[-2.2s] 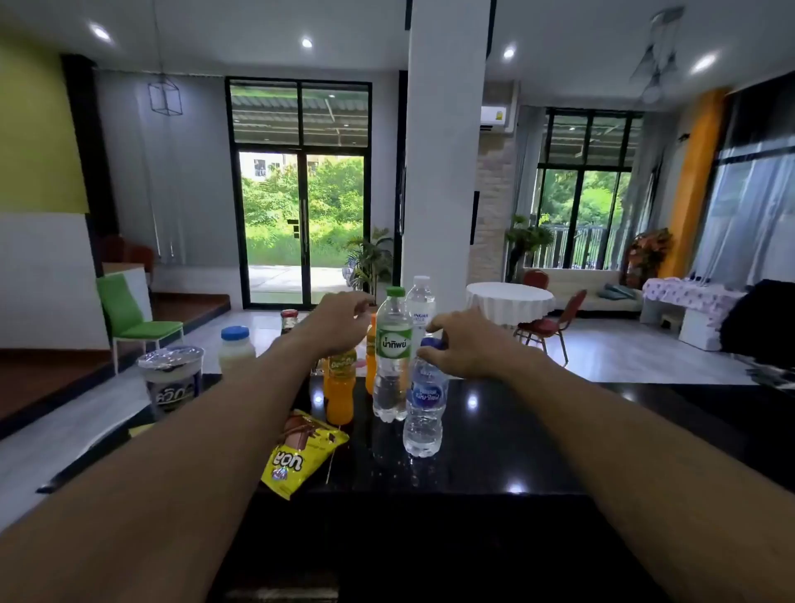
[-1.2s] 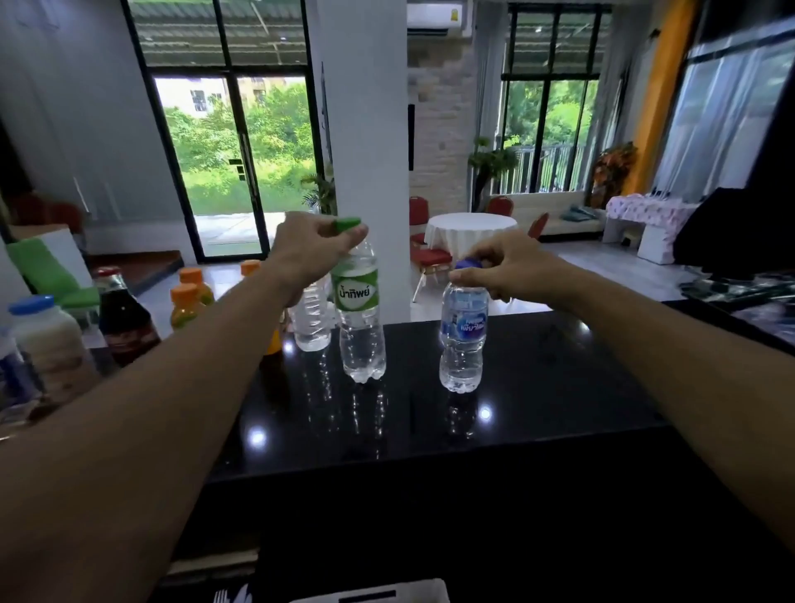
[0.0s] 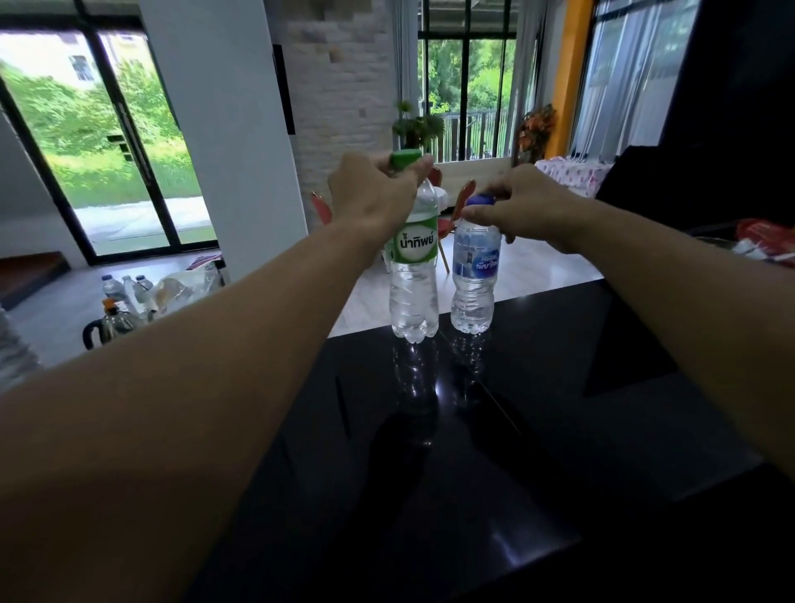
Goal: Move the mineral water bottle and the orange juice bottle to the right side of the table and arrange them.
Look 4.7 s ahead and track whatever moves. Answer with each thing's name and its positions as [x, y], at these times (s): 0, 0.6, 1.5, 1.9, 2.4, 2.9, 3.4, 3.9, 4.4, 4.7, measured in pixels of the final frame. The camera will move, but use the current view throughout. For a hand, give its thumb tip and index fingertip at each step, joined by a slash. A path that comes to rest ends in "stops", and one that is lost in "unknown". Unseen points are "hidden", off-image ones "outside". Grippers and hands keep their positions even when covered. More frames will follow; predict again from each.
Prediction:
green-cap water bottle: [414, 252] [415, 253] [386, 259] stops
small blue-cap water bottle: [475, 267] [475, 266] [456, 275] stops
white-cap Singha water bottle: [12, 354] [12, 354] [12, 354] [12, 354] outside [50, 325] [319, 269] [350, 257] stops
orange juice bottle: outside outside outside outside outside outside [175, 344] [283, 304] [296, 304] [293, 304]
left hand: [430, 157]/[418, 163] [431, 158]/[408, 164] outside outside outside outside [196, 275]/[179, 276] [299, 251]/[285, 246] [311, 251]/[294, 242] [305, 251]/[281, 231]
right hand: [462, 212]/[469, 213] [464, 213]/[469, 207] [173, 372]/[147, 372] outside outside outside [266, 157]/[314, 190] [314, 170]/[348, 194] [318, 169]/[354, 193] [316, 176]/[353, 175]

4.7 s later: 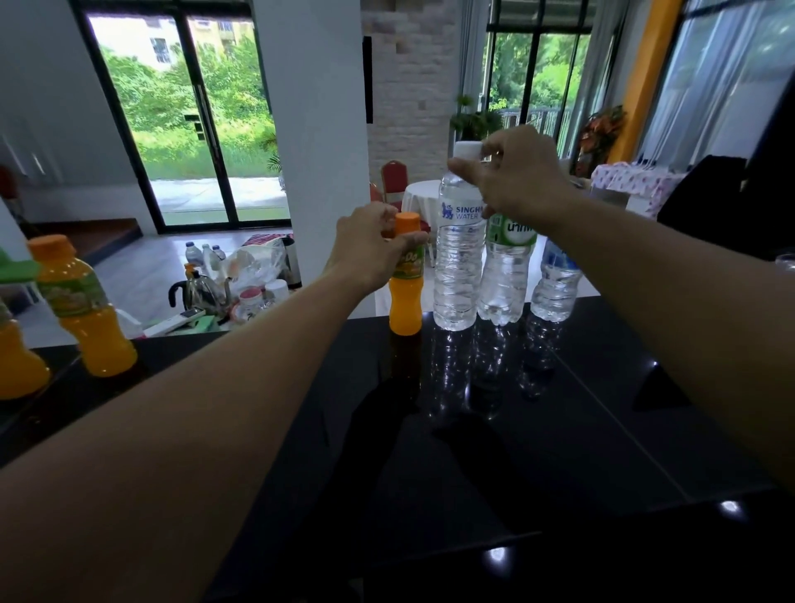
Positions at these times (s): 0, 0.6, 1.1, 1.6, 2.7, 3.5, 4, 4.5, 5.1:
orange juice bottle: [81, 307] [81, 307] [81, 307] [79, 313] [420, 300] [417, 297] [402, 303] stops
orange juice bottle: [15, 357] [15, 357] [15, 357] outside [313, 321] [308, 320] [313, 328] [417, 323] [428, 324]
left hand: [428, 229]/[402, 211] [159, 253]/[186, 244] outside [1, 272]/outside [322, 267]/[303, 278] [320, 273]/[304, 264] [326, 278]/[309, 268] [438, 268]/[416, 272] [451, 271]/[430, 273]
right hand: [447, 164]/[472, 165] [329, 310]/[322, 303] [39, 300]/[66, 269] [6, 265]/[72, 260] [397, 253]/[419, 243] [402, 265]/[433, 236] [485, 412]/[511, 375] [502, 405]/[516, 367] [502, 407]/[509, 377]

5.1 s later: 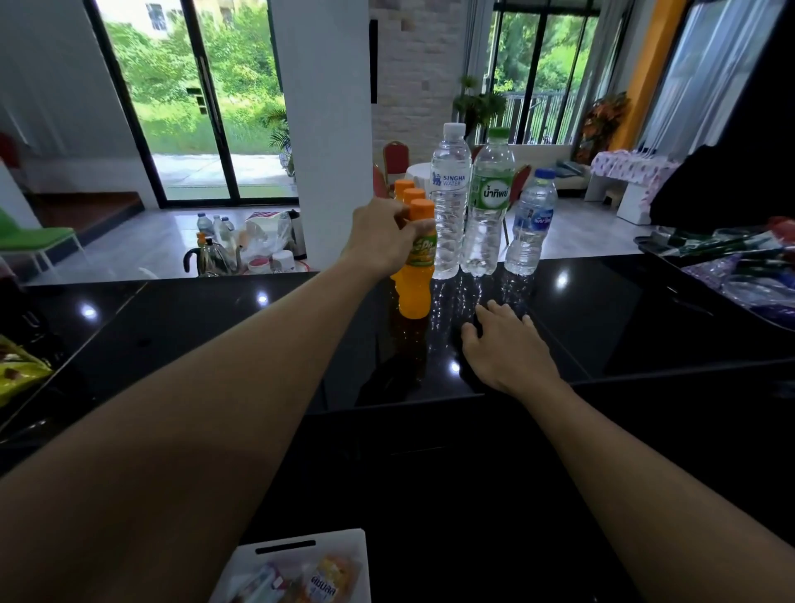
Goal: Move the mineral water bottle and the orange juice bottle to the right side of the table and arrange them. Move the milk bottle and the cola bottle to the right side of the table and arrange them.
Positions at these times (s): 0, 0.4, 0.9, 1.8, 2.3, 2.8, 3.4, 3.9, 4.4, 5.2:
blue-cap milk bottle: outside outside outside outside outside [241, 248] [311, 236] [319, 237] [333, 235] [338, 254]
glass cola bottle: outside outside outside outside [111, 248] [329, 219] [366, 227] [368, 225] [368, 226] [354, 256]
left hand: [435, 217]/[420, 221] [397, 238]/[380, 241] [151, 311]/[172, 303] outside outside [233, 194]/[218, 207] [313, 187]/[300, 191] [322, 197]/[307, 194] [334, 194]/[323, 202] [227, 320]/[244, 311]
right hand: [470, 323]/[479, 308] [467, 325]/[473, 340] [338, 364]/[317, 347] outside [37, 216]/[68, 206] [286, 177]/[306, 168] [339, 190]/[357, 182] [339, 193]/[364, 180] [339, 190]/[361, 180] [300, 325]/[293, 290]

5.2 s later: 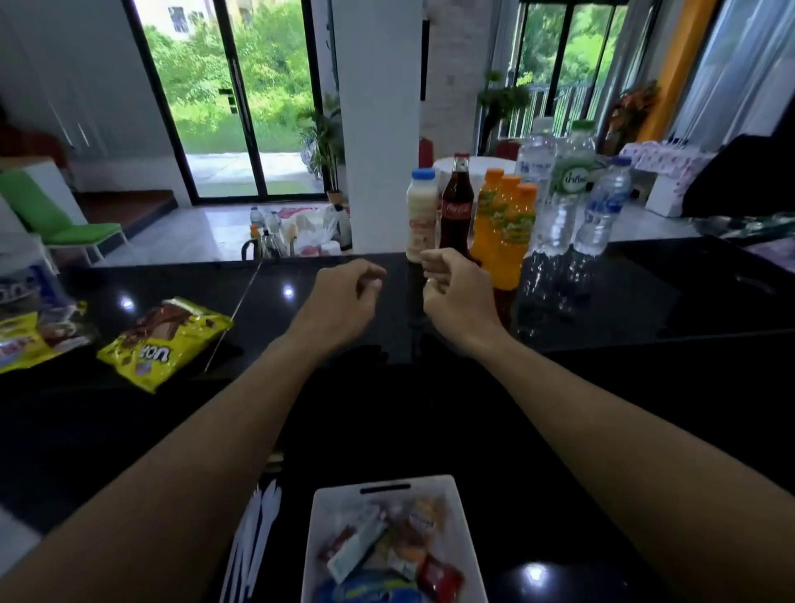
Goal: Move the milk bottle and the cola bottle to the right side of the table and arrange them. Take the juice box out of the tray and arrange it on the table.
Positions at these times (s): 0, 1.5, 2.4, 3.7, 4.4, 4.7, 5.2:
red Unif Fresh juice box: [354, 545] [358, 546] [350, 512] [340, 226] [348, 228] stops
orange drink carton: [414, 535] [414, 547] [408, 510] [383, 225] stops
left hand: [376, 281]/[385, 274] [376, 537]/[364, 493] [356, 517]/[351, 474] [348, 214]/[338, 201] [352, 229]/[345, 197] [347, 241]/[334, 189] [231, 247]/[234, 232]
right hand: [434, 286]/[424, 257] [393, 510]/[424, 511] [405, 517]/[420, 490] [376, 217]/[387, 204] [386, 205]/[381, 196] [384, 207]/[384, 199] [311, 262]/[304, 248]

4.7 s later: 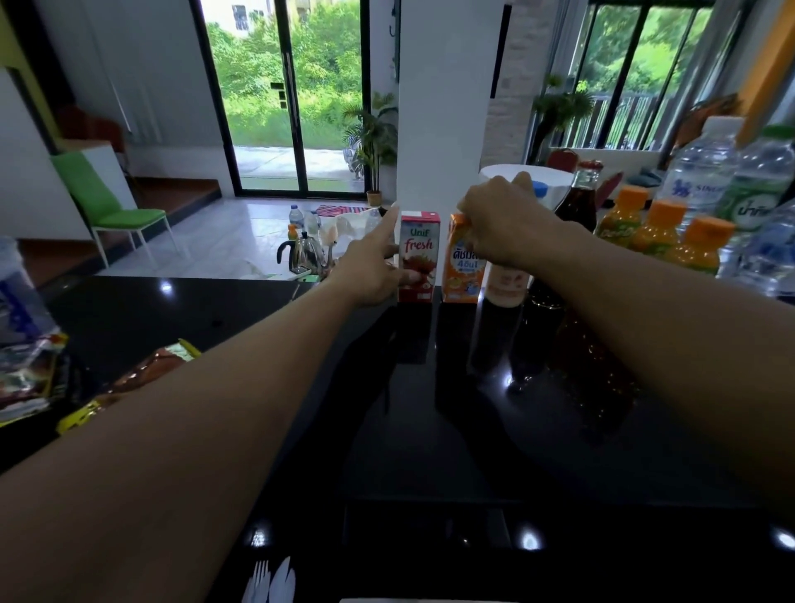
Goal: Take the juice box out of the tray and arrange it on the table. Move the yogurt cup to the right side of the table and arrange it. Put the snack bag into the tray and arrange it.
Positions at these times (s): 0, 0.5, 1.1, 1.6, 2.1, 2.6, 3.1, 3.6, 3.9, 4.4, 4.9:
white and blue yogurt cup: [17, 298] [17, 298] [14, 283] [27, 282] [213, 254] [349, 254] [351, 260] [347, 260] [350, 276] stops
yellow chocolate wafer snack bag: [130, 383] [130, 383] [130, 383] [130, 383] [130, 383] [130, 383] [130, 383] [130, 383] [130, 383] [144, 411] [142, 438]
yellow snack bag with red and blue logo: [31, 379] [31, 379] [31, 379] [31, 379] [31, 379] [31, 379] [31, 379] [31, 379] [31, 379] [19, 383] [29, 422]
left hand: [415, 275]/[404, 205] [264, 279]/[270, 257] [11, 300]/outside [18, 287]/outside [211, 262]/[165, 209] [366, 258]/[328, 216] [371, 268]/[328, 217] [334, 286]/[302, 229] [192, 312]/[196, 284] outside outside
right hand: [470, 234]/[473, 224] [372, 311]/[363, 288] [285, 380]/[290, 351] [284, 381]/[286, 357] [419, 391]/[437, 355] [427, 384]/[440, 346] [425, 382]/[438, 348] [422, 387]/[434, 356] [391, 395]/[377, 377] outside/[119, 357] [114, 522]/[109, 399]

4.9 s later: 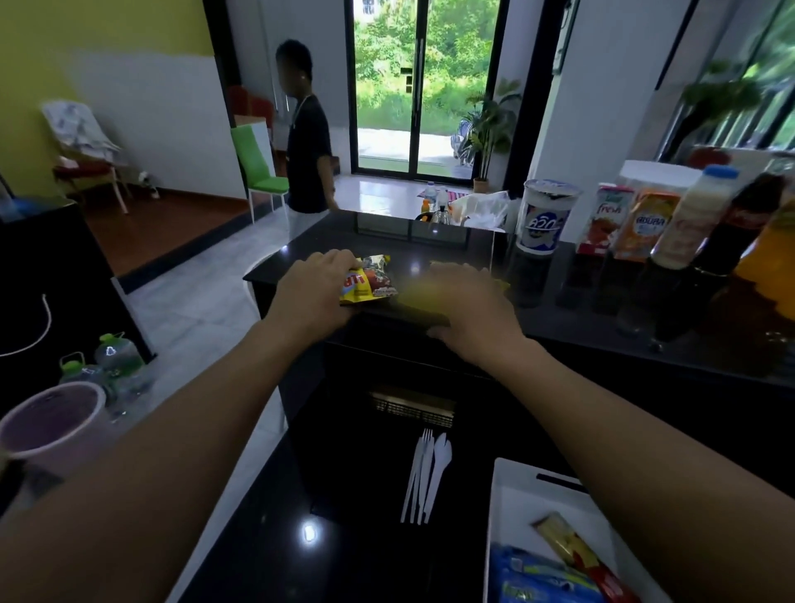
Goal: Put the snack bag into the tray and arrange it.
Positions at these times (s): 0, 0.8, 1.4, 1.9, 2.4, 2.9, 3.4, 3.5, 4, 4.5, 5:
yellow chocolate wafer snack bag: [441, 295] [644, 564] outside outside outside outside outside stops
yellow snack bag with red and blue logo: [363, 281] [567, 534] outside outside outside outside outside stops
red and gold snack bar: [581, 556] [581, 556] [581, 556] [581, 556] [581, 556] [581, 556] [581, 556] [581, 556] [562, 527] [566, 510] [566, 505]
blue Oreo pack: [544, 566] [544, 566] [544, 566] [544, 566] [544, 566] [544, 566] [544, 566] [544, 566] [551, 542] [551, 524] [550, 515]
blue snack pack with yellow lettering: [540, 591] [540, 591] [540, 591] [540, 591] [548, 577] [552, 577] [559, 577] stops
left hand: [360, 311]/[355, 265] [553, 559]/[567, 504] outside/[593, 602] outside/[564, 602] outside/[551, 582] outside/[552, 593] [551, 549]/[550, 556] [550, 524]/[554, 523] [528, 541]/[540, 496] [529, 524]/[537, 487] [521, 521]/[533, 492]
right hand: [430, 333]/[434, 267] outside/[671, 557] outside outside outside outside outside/[610, 597] [616, 570]/[608, 556] [600, 578]/[595, 525] [620, 538]/[599, 494] [632, 545]/[609, 509]

